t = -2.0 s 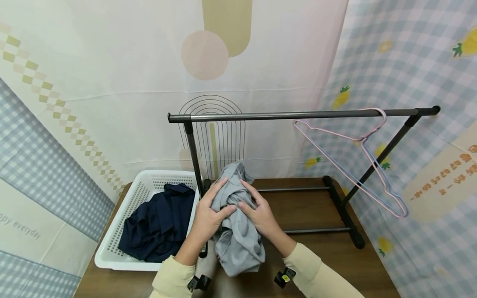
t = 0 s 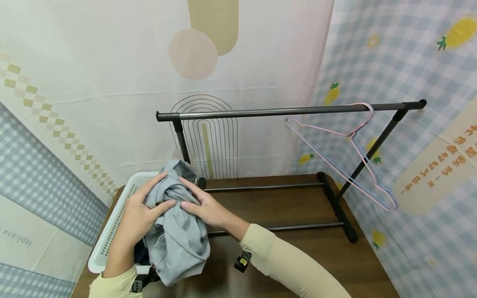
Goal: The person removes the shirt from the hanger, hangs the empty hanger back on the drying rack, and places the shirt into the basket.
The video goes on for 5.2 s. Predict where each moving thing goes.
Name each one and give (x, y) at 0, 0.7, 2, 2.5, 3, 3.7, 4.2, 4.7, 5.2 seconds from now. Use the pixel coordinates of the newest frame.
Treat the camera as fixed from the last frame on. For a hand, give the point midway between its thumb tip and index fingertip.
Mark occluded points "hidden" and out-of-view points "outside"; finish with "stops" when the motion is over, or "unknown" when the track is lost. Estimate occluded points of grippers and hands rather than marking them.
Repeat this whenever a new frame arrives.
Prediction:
gray shirt: (176, 224) (168, 212) (164, 219) (165, 219) (165, 219) (153, 208) (148, 206) (150, 208) (146, 207)
left hand: (173, 186) (157, 181) (195, 204) (204, 226) (189, 219) (148, 189) (168, 185) (178, 198) (184, 188)
right hand: (182, 188) (182, 189) (253, 198) (273, 204) (280, 201) (283, 201) stops

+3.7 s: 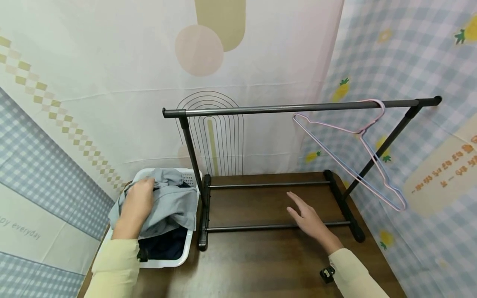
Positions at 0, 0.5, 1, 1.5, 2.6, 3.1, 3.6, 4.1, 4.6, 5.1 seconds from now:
left hand: (154, 186) (174, 182) (183, 195) (189, 185) (190, 203) (191, 192) (195, 191) (190, 192) (192, 196) (191, 197)
right hand: (289, 199) (292, 200) (292, 201) (290, 202) (292, 205) (293, 207) (293, 209) (294, 204) (290, 202) (288, 200)

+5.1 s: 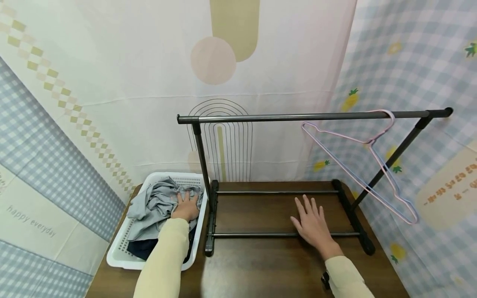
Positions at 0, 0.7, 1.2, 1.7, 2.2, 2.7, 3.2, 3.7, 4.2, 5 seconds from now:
left hand: (199, 201) (179, 187) (176, 195) (181, 202) (181, 203) (179, 194) (191, 200) (194, 203) (194, 196) (193, 194)

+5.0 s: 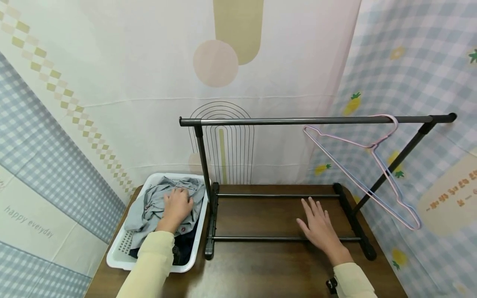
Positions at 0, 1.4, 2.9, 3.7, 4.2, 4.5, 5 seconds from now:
gray shirt: (166, 208) (163, 210) (170, 209) stops
left hand: (194, 196) (203, 203) (179, 183) (185, 193) (181, 190) (169, 192) (167, 198)

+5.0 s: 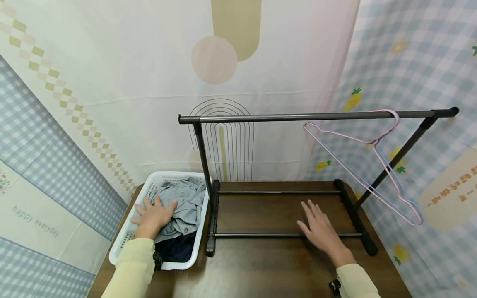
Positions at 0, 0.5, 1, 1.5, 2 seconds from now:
left hand: (167, 197) (173, 198) (175, 203) (174, 202) (180, 191)

